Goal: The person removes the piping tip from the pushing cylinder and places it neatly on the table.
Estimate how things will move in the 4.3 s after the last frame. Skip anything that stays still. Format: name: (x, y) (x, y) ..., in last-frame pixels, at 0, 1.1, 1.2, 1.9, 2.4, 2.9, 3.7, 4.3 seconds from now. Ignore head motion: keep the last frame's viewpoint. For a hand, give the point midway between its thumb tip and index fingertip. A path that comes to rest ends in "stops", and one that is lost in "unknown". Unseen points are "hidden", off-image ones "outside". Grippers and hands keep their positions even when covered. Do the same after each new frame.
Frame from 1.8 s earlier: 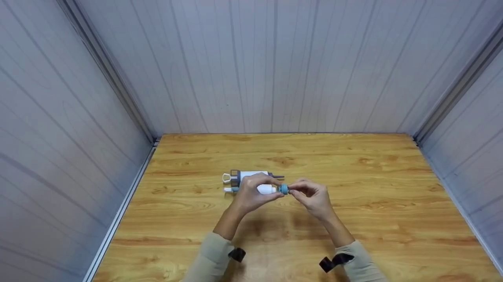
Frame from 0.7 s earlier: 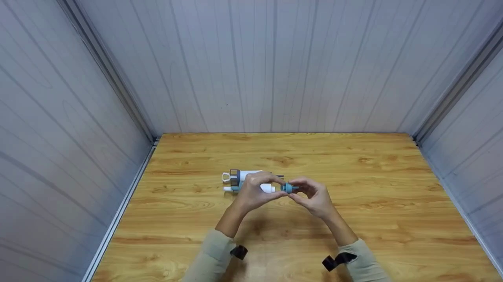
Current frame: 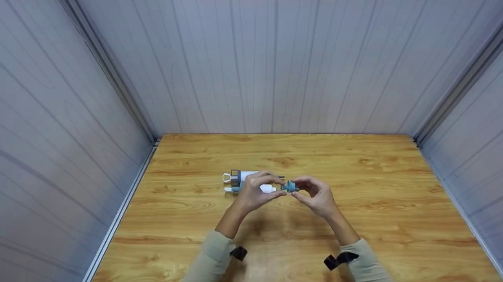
teal screw collar ring: (291, 186) (302, 186) (303, 186) (320, 181) (338, 177) (340, 176) (344, 181) hidden
long teal piping tip: (285, 187) (290, 187) (290, 187) (299, 182) (307, 177) (311, 174) (313, 177) hidden
left hand: (283, 187) (280, 186) (281, 186) (291, 182) (299, 177) (303, 174) (306, 177) unknown
right hand: (291, 187) (301, 187) (302, 187) (320, 183) (337, 178) (340, 177) (343, 181) unknown

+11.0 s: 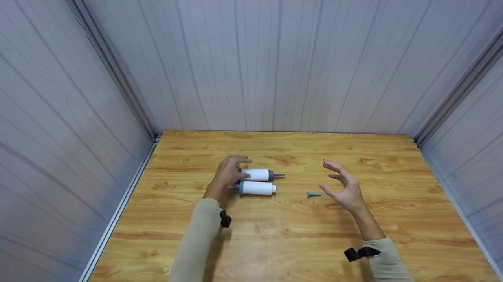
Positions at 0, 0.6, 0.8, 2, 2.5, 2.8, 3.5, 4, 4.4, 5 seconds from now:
white piping syringe with gray ends: (256, 175) (254, 173) (254, 173) (248, 167) (252, 166) (256, 168) (264, 166) (275, 168) (284, 171) (295, 181)
left hand: (248, 167) (247, 171) (247, 171) (242, 167) (243, 167) (246, 167) (252, 170) (259, 173) (264, 178) (273, 186)
right hand: (321, 173) (324, 170) (325, 170) (319, 172) (317, 171) (315, 173) (309, 177) (305, 180) (303, 181) (300, 187)

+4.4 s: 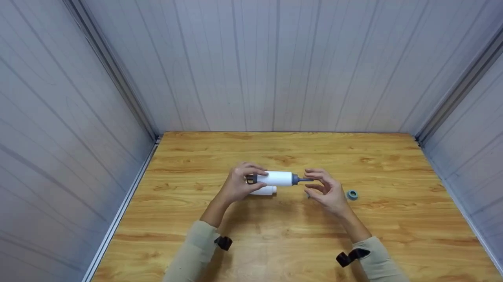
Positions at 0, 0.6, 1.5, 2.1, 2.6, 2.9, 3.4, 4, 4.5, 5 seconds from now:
white piping syringe with gray ends: (276, 179) (285, 186) (284, 189) (284, 191) stops
left hand: (265, 179) (273, 186) (272, 190) (273, 191) (272, 192) stops
right hand: (304, 182) (301, 188) (300, 189) (302, 190) (301, 190) (301, 190) (300, 192) (303, 187) (303, 189) (303, 191)

